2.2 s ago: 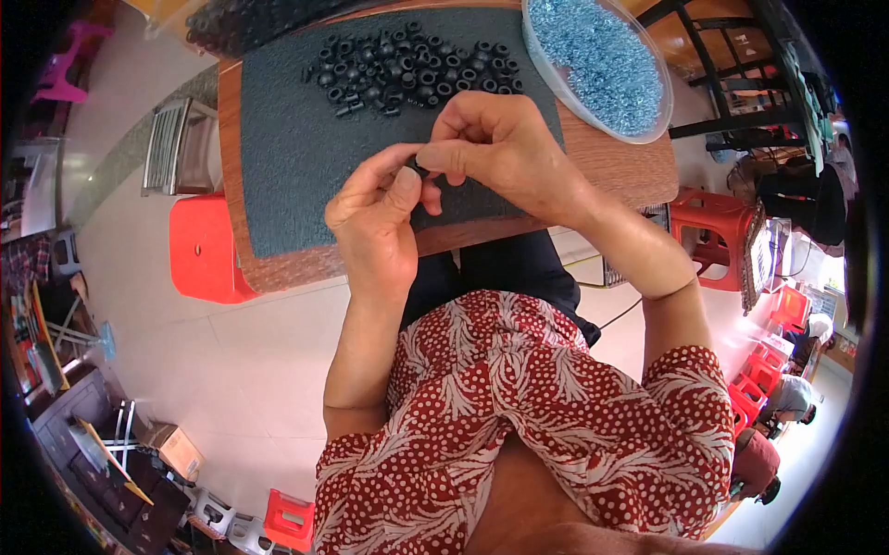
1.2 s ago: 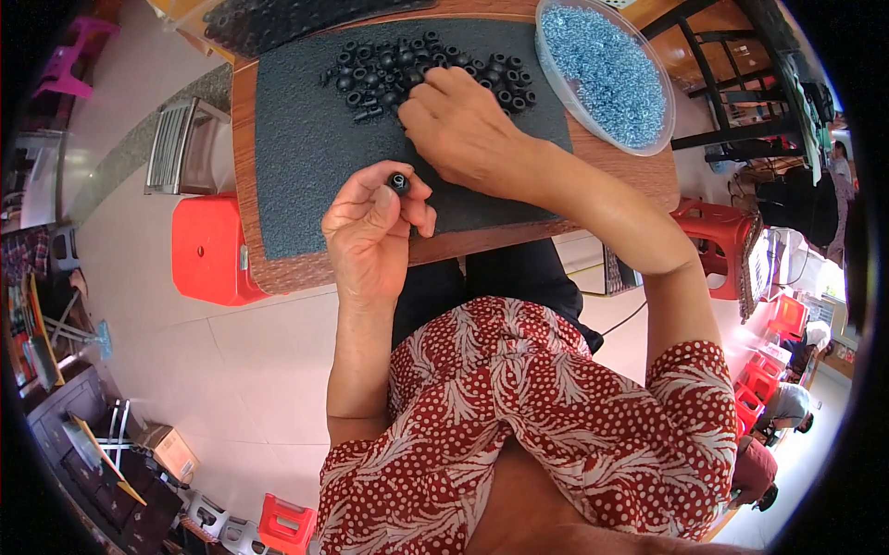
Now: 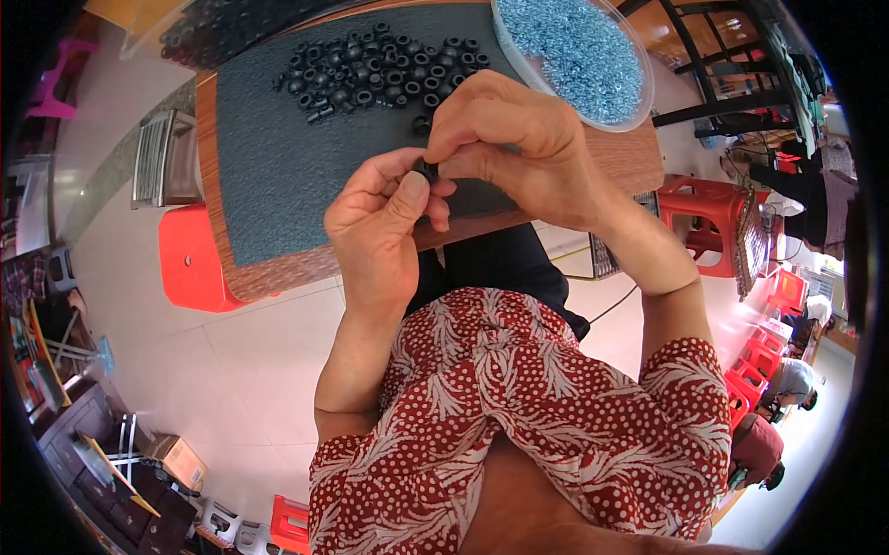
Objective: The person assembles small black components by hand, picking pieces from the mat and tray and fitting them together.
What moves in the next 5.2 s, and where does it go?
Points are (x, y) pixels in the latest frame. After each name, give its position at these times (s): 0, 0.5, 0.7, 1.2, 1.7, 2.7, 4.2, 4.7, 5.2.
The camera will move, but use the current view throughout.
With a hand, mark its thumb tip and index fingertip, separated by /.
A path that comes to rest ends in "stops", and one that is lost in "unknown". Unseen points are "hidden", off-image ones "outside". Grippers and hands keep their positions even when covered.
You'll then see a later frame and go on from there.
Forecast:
round black plastic cord-lock shell: (425, 171) (445, 171) (452, 172) (472, 170) (471, 168) (472, 192) (470, 174) (486, 169) (492, 157)
small black plastic plunger: (432, 165) (452, 164) (459, 165) (467, 163) (474, 161) hidden hidden (496, 165) (507, 154)
left hand: (416, 172)/(424, 150) (438, 171)/(441, 150) (447, 173)/(451, 151) (463, 172)/(467, 159) (455, 169)/(463, 161) (455, 185)/(476, 185) (465, 171)/(473, 163) (476, 161)/(488, 156) (488, 155)/(491, 144)
right hand: (454, 163)/(447, 151) (473, 158)/(469, 144) (480, 160)/(480, 148) (488, 166)/(490, 153) (480, 194)/(489, 144) (484, 200)/(515, 187) (484, 201)/(510, 178) (501, 202)/(518, 184) (518, 185)/(527, 169)

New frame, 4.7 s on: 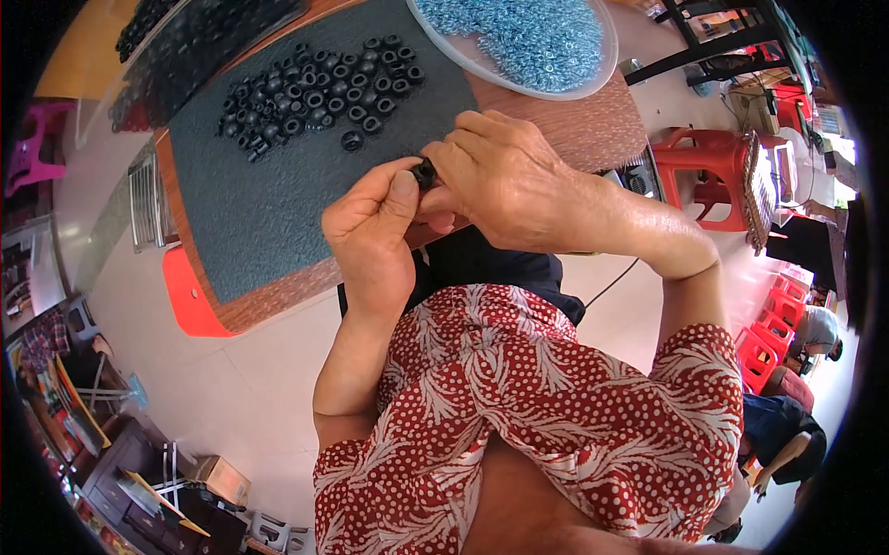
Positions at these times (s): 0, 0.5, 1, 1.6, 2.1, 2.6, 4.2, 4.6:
round black plastic cord-lock shell: (422, 175) (426, 160) (403, 132) (327, 176) (319, 199) (319, 206) (375, 174) hidden
small black plastic plunger: (429, 169) (437, 155) hidden hidden hidden hidden (385, 147) (385, 147)
left hand: (406, 170)/(425, 158) (418, 160)/(425, 145) (390, 128)/(414, 123) (306, 180)/(341, 157) (297, 207)/(332, 182) (297, 211)/(332, 188) (352, 176)/(373, 158) unknown
right hand: (448, 205)/(460, 184) (463, 183)/(468, 165) (466, 143)/(468, 131) (469, 221)/(446, 198) (417, 202)/(405, 185) (396, 203)/(380, 182) (454, 88)/(460, 78) (476, 99)/(477, 91)

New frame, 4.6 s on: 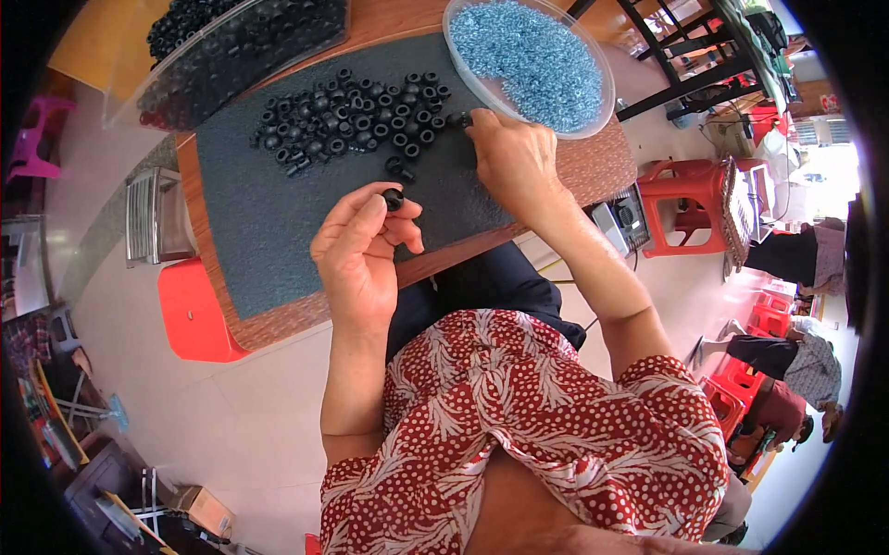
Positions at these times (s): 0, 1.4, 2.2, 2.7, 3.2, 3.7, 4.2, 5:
round black plastic cord-lock shell: hidden (406, 207) (392, 248) (366, 234) (405, 220) (417, 222) (427, 214) (442, 212)
small black plastic plunger: (408, 176) (408, 176) (408, 176) (408, 179) (420, 217) (436, 220) (454, 201) (453, 208)
tiny pale blue spring: (465, 121) (418, 207) (393, 253) (367, 238) (411, 219) (429, 215) (447, 211) hidden
right hand: (483, 137)/(485, 130) (436, 207)/(446, 216) (430, 216)/(443, 207) (418, 185)/(426, 171) (428, 226)/(429, 204) (448, 229)/(430, 209) (460, 205)/(453, 187) (463, 206)/(460, 194)

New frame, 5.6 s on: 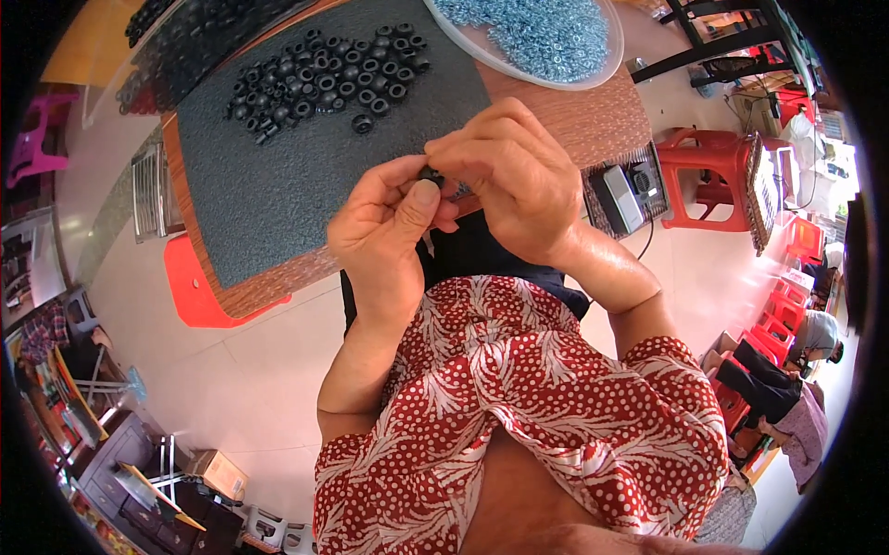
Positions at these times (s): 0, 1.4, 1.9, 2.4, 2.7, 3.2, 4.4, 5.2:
round black plastic cord-lock shell: (429, 178) (423, 175) (423, 175) (420, 181) (418, 180) (438, 195) stops
left hand: (427, 180)/(428, 161) (420, 179)/(422, 159) (428, 178)/(428, 160) (417, 180)/(421, 163) (415, 178)/(420, 163) (424, 177)/(439, 173) (419, 184)/(444, 190) (418, 189)/(430, 175)
right hand: (458, 165)/(449, 155) (455, 162)/(448, 156) (448, 177)/(443, 165) (442, 176)/(433, 161) (444, 176)/(428, 154) (455, 187)/(438, 156) (444, 212)/(479, 189) (446, 225)/(476, 190)

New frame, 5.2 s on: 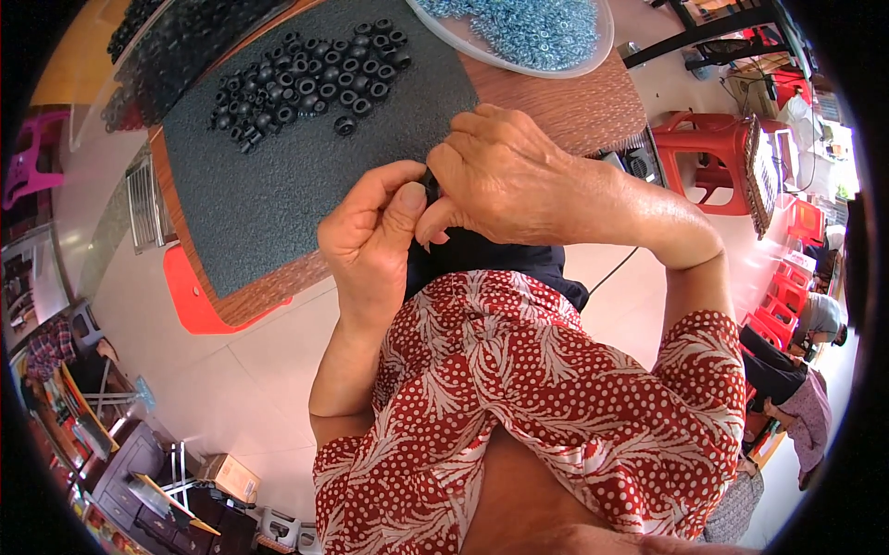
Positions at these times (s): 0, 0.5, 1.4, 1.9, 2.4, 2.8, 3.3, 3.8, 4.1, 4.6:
round black plastic cord-lock shell: (428, 186) (426, 176) (416, 174) (414, 170) (417, 168) (420, 168) (421, 164) (423, 166) (422, 162) (432, 170)
left hand: (410, 187)/(423, 171) (411, 181)/(425, 167) (425, 180)/(412, 145) (418, 180)/(408, 147) (424, 181)/(412, 148) (422, 175)/(418, 147) (421, 172)/(415, 148) (428, 171)/(419, 145) (423, 165)/(419, 143) (421, 168)/(429, 153)
right hand: (441, 222)/(470, 184) (443, 202)/(446, 174) (444, 162)/(446, 146) (438, 160)/(440, 148) (446, 163)/(440, 146) (453, 159)/(443, 145) (447, 158)/(438, 146) (450, 156)/(437, 144) (444, 155)/(435, 145) (448, 164)/(436, 155)

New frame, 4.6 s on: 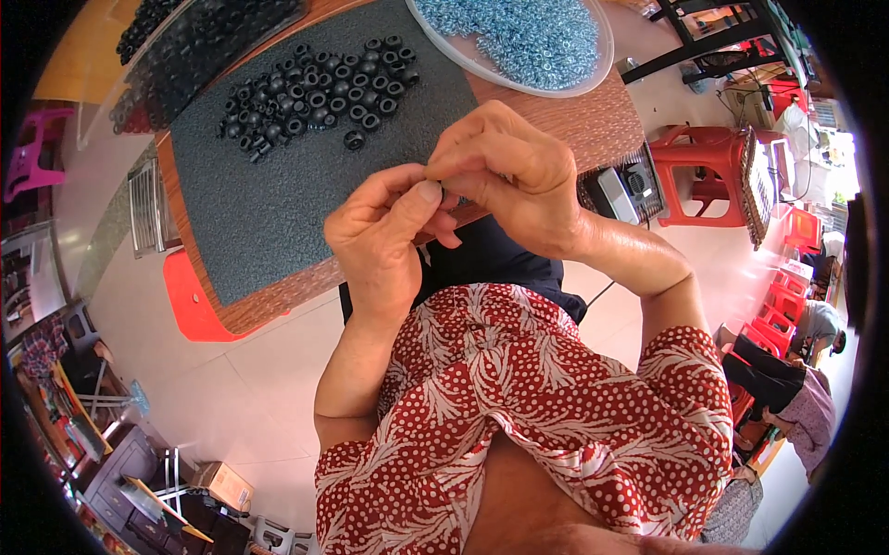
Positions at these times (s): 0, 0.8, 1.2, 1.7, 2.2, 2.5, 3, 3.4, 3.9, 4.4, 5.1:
round black plastic cord-lock shell: (436, 186) (427, 179) (431, 197) (436, 203) (427, 179) (421, 183) (412, 180) (407, 178) (411, 179) stops
left hand: (425, 183)/(433, 169) (414, 182)/(418, 167) (403, 179)/(423, 176) (421, 193)/(442, 196) (418, 175)/(431, 168) (416, 186)/(419, 172) (422, 186)/(416, 167) (406, 183)/(406, 166) (414, 184)/(412, 169) (404, 178)/(417, 172) (400, 174)/(416, 170)
right hand: (451, 180)/(440, 172) (432, 204)/(455, 176) (432, 210)/(470, 184) (454, 223)/(478, 199) (448, 208)/(469, 180) (444, 210)/(456, 186) (429, 192)/(429, 183) (433, 178)/(429, 162) (436, 181)/(434, 164) (437, 198)/(424, 156) (431, 204)/(430, 172)

